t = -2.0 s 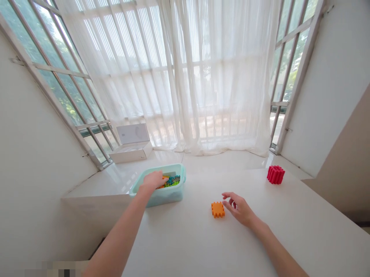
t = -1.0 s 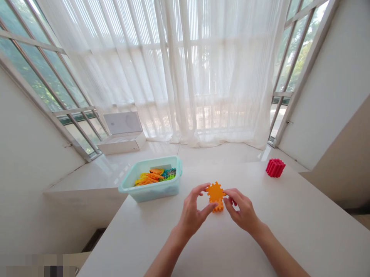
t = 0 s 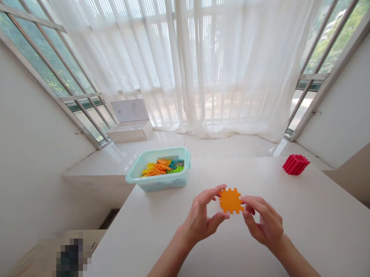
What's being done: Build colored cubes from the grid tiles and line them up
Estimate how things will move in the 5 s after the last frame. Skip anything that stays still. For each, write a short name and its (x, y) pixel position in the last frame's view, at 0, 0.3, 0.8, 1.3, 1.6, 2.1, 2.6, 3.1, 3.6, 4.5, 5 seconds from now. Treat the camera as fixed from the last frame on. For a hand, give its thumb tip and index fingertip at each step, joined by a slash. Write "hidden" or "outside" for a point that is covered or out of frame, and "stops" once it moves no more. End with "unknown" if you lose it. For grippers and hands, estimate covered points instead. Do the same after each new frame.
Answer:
orange grid tile: (231, 201) (232, 203) (226, 194) (228, 200) stops
left hand: (229, 219)/(219, 192) (229, 223)/(219, 196) (225, 204)/(223, 187) (226, 208)/(228, 200) (225, 208)/(227, 202) (226, 208)/(227, 203) (226, 208)/(226, 204) stops
right hand: (246, 211)/(243, 202) (247, 215)/(246, 205) (235, 202)/(229, 189) (231, 207)/(226, 195) (230, 207)/(225, 197) (230, 206)/(225, 196) (231, 207)/(224, 197) (232, 208)/(225, 199) (232, 209)/(225, 200) (232, 209)/(227, 200) (234, 210)/(228, 200)

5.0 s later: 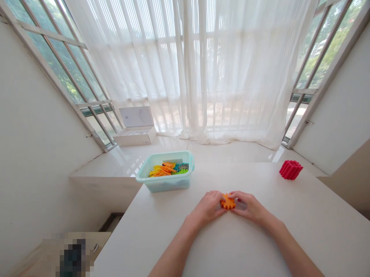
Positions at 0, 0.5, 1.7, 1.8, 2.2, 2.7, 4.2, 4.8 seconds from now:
orange grid tile: hidden hidden hidden hidden hidden (228, 194) (234, 201) (233, 198)
left hand: (227, 211)/(226, 205) (225, 211)/(225, 205) (176, 173)/(175, 174) unknown
right hand: (234, 210)/(228, 201) (233, 209)/(228, 199) (238, 193)/(237, 182) (238, 193)/(237, 182) (238, 194)/(235, 183) (235, 198)/(233, 188) (238, 215)/(242, 192) (236, 211)/(240, 196)

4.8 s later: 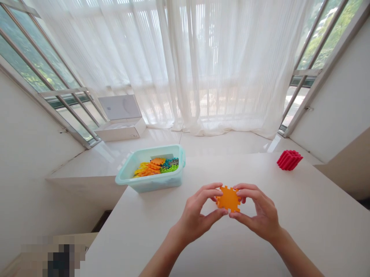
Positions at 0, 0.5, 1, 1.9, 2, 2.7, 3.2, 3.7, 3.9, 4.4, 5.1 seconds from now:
orange grid tile: (229, 199) (223, 193) (223, 197) (222, 197) (222, 197) (222, 198) (222, 198) (222, 196) stops
left hand: (226, 213)/(223, 195) (225, 207)/(223, 188) (223, 206)/(225, 189) (222, 208)/(223, 199) (223, 210)/(223, 198) (222, 209)/(222, 200) (222, 208)/(222, 200) (221, 207)/(220, 202) (221, 208)/(220, 200) (219, 207)/(220, 199) (217, 207)/(219, 200)
right hand: (232, 214)/(237, 197) (229, 201)/(230, 196) (229, 206)/(223, 190) (229, 204)/(222, 193) (228, 206)/(222, 193) (226, 205)/(221, 194) (227, 205)/(221, 193) (226, 205)/(221, 195) (227, 205)/(222, 193) stops

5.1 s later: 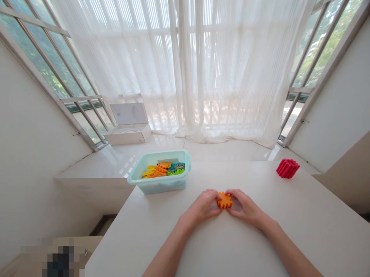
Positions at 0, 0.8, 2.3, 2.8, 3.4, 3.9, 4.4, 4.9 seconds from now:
orange grid tile: (164, 165) (164, 165) (165, 162) (218, 188) (225, 199) stops
left hand: (220, 211)/(222, 203) (220, 210)/(225, 200) (168, 163)/(162, 164) (214, 193)/(217, 182) (223, 210)/(223, 192) (226, 214)/(223, 192) (225, 209)/(224, 193) (225, 208)/(224, 199)
right hand: (231, 209)/(225, 196) (230, 209)/(225, 193) (234, 195)/(231, 185) (233, 199)/(230, 187) (231, 209)/(231, 189) (233, 210)/(230, 191) (232, 206)/(227, 191) (231, 205)/(227, 196)

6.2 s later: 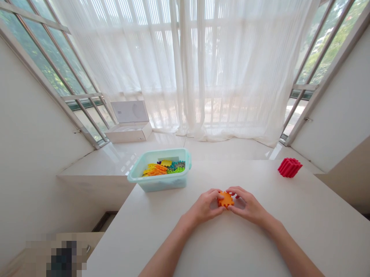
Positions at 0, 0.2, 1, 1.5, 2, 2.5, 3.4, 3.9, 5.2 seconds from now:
left hand: (225, 209)/(225, 203) (224, 211)/(224, 203) (222, 213)/(223, 201) (221, 211)/(222, 200) (222, 209)/(224, 200) (223, 209)/(224, 200) (224, 210)/(224, 189) (170, 167)/(167, 166) (223, 205)/(226, 186)
right hand: (231, 207)/(226, 194) (231, 208)/(226, 194) (230, 210)/(225, 194) (230, 210)/(225, 193) (231, 208)/(226, 192) (231, 207)/(227, 192) (231, 204)/(229, 184) (232, 194)/(228, 190) (232, 204)/(228, 186)

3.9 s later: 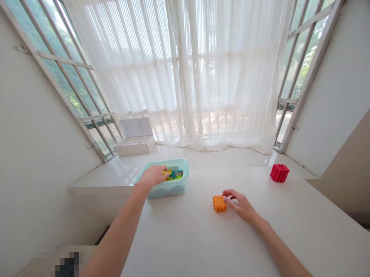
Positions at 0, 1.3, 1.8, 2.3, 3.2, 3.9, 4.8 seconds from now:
left hand: (169, 176)/(167, 174) (215, 208)/(217, 190) (217, 214)/(214, 191) (218, 212)/(215, 192) (218, 212)/(218, 205) (219, 212)/(219, 204) (219, 214)/(219, 201)
right hand: (224, 199)/(222, 195) (223, 206)/(219, 190) (225, 215)/(225, 193) (225, 211)/(223, 194) (223, 207)/(220, 197) (224, 209)/(220, 199) (225, 210)/(220, 200)

